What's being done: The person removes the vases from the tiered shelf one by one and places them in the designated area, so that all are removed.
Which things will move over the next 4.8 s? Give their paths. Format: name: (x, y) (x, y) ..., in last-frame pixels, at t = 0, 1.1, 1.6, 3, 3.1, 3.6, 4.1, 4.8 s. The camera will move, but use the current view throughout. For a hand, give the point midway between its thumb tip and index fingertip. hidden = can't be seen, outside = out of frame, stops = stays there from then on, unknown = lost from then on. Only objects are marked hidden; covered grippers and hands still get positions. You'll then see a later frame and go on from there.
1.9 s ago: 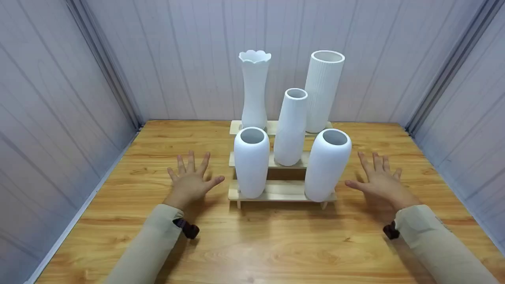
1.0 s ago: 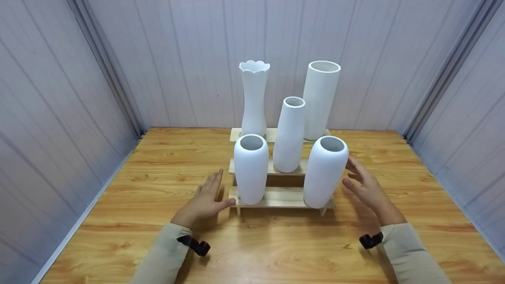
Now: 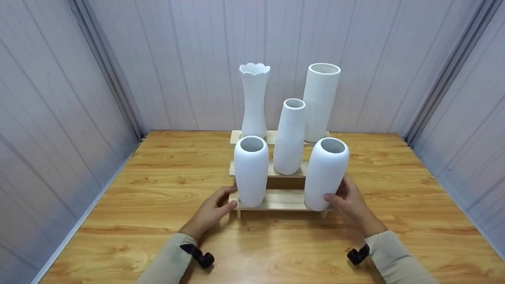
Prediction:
white rounded ceramic vase: (326, 174) (336, 175) (343, 176) (360, 171) (359, 172) (358, 174) (356, 174) (352, 165)
right hand: (325, 180) (328, 182) (334, 182) (351, 178) (351, 179) (350, 178) (350, 178) (345, 171)

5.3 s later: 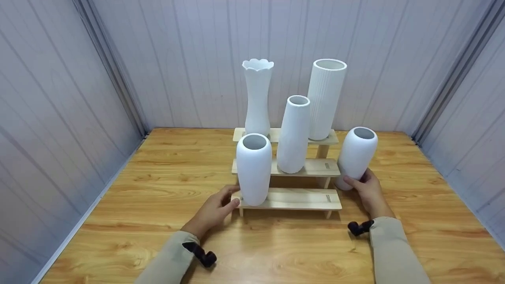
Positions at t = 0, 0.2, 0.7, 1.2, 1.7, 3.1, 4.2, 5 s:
right hand: (349, 168) (348, 168) (358, 158) (372, 146) (385, 136) (321, 150) (280, 173) (262, 175)

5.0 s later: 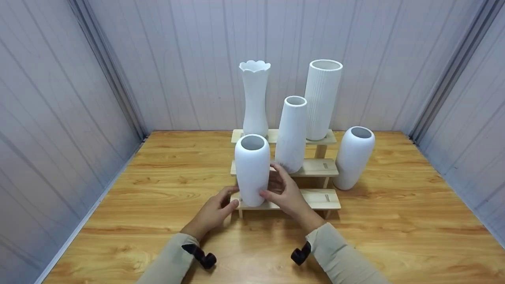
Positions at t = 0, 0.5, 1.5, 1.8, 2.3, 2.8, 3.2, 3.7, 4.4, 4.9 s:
white rounded ceramic vase: (252, 170) (252, 171) (257, 172) (260, 174) (266, 176) (273, 177) (281, 178) (294, 177) (309, 176) (315, 176)
right hand: (260, 175) (256, 174) (258, 176) (261, 178) (267, 180) (274, 181) (281, 180) (293, 183) (307, 181) (312, 180)

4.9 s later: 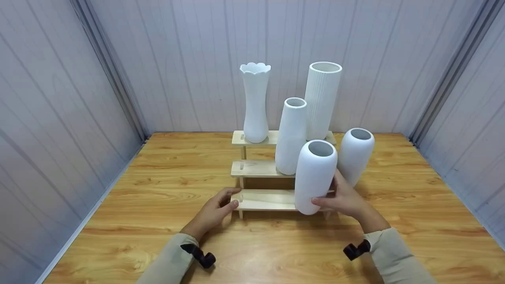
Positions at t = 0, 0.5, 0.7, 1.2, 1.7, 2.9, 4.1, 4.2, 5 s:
white rounded ceramic vase: (315, 177) (321, 177) (323, 175) (333, 171) (351, 165) (384, 156) (398, 160) (398, 162) (393, 168)
right hand: (312, 181) (317, 180) (320, 179) (330, 175) (347, 169) (377, 163) (393, 166) (393, 167) (389, 175)

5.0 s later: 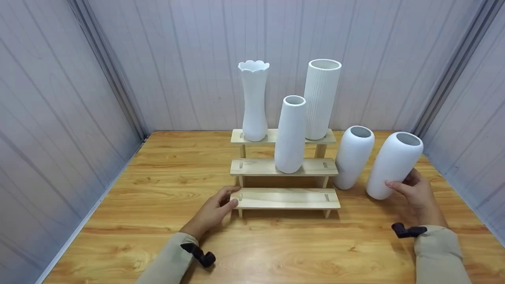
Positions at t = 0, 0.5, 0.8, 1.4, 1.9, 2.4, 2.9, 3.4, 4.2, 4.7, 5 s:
white rounded ceramic vase: (393, 166) (390, 169) (391, 168) (388, 164) (386, 162) stops
right hand: (389, 173) (386, 173) (387, 173) (387, 167) (383, 166) (383, 164) (381, 164) (381, 163) (396, 154) (402, 149) (403, 145)

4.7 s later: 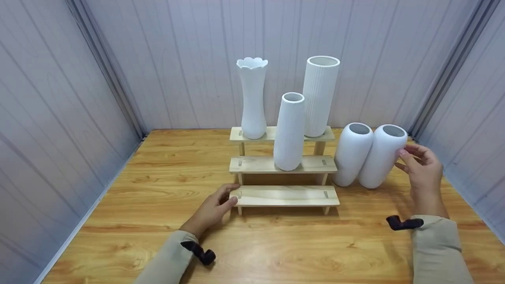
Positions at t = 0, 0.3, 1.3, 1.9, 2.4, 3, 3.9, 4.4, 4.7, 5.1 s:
right hand: (400, 145) (401, 141) (375, 138) (347, 139) (323, 139) (303, 141) (291, 143) (288, 144) (289, 144) (292, 140)

